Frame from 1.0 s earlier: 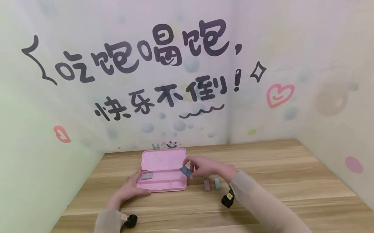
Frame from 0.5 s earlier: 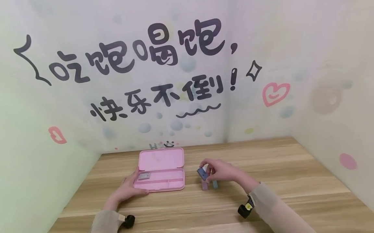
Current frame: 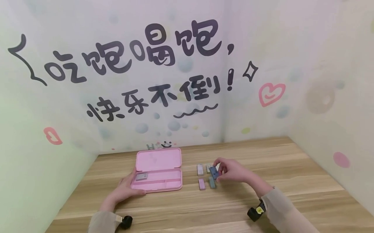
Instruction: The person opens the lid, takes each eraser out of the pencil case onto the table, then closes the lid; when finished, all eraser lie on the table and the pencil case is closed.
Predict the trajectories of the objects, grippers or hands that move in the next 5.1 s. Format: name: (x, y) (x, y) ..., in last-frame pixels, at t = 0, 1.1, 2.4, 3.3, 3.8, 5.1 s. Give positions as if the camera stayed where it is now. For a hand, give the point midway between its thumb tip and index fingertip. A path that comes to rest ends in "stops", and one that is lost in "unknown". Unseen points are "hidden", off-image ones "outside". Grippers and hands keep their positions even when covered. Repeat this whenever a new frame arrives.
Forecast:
dark blue eraser: (214, 173) (221, 179) (221, 182) stops
right hand: (215, 173) (222, 179) (221, 182) (215, 175) (194, 169) (149, 173)

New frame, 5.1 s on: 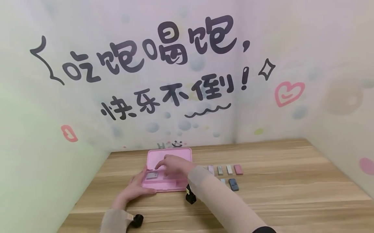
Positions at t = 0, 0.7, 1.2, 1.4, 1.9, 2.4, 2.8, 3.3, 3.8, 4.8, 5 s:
light gray eraser: (152, 175) (152, 175) (152, 175) (152, 175) (152, 175) (153, 175) (159, 173) (161, 169) (167, 170) (181, 172) (186, 172)
right hand: (160, 172) (154, 173) (153, 174) (153, 174) (152, 175) (152, 175) (158, 175) (161, 169) (166, 170) (181, 172) (185, 172)

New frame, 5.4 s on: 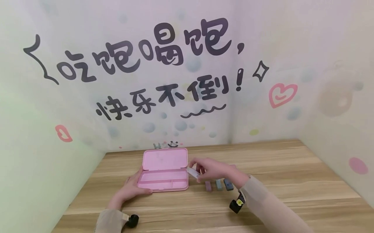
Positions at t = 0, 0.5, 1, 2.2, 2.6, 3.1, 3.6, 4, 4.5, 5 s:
light gray eraser: (193, 173) (211, 175) (229, 177) (239, 181) stops
right hand: (193, 174) (211, 176) (228, 178) (238, 181) (237, 183) (232, 173) (208, 154) (197, 147) (188, 146) (183, 149)

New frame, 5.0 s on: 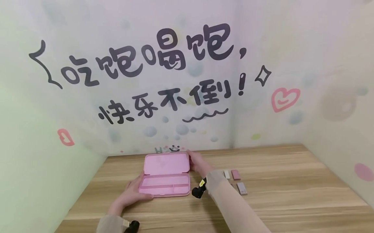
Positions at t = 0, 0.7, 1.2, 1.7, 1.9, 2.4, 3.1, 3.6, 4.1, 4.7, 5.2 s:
pink pencil case: (166, 175) (166, 175) (165, 175) (165, 180) (164, 181) (163, 183) (164, 183) (164, 183) (164, 183) (164, 183) (167, 181)
right hand: (185, 153) (184, 151) (181, 152) (181, 163) (182, 166) (181, 172) (182, 177) (182, 180) (182, 181) (182, 181) (185, 179)

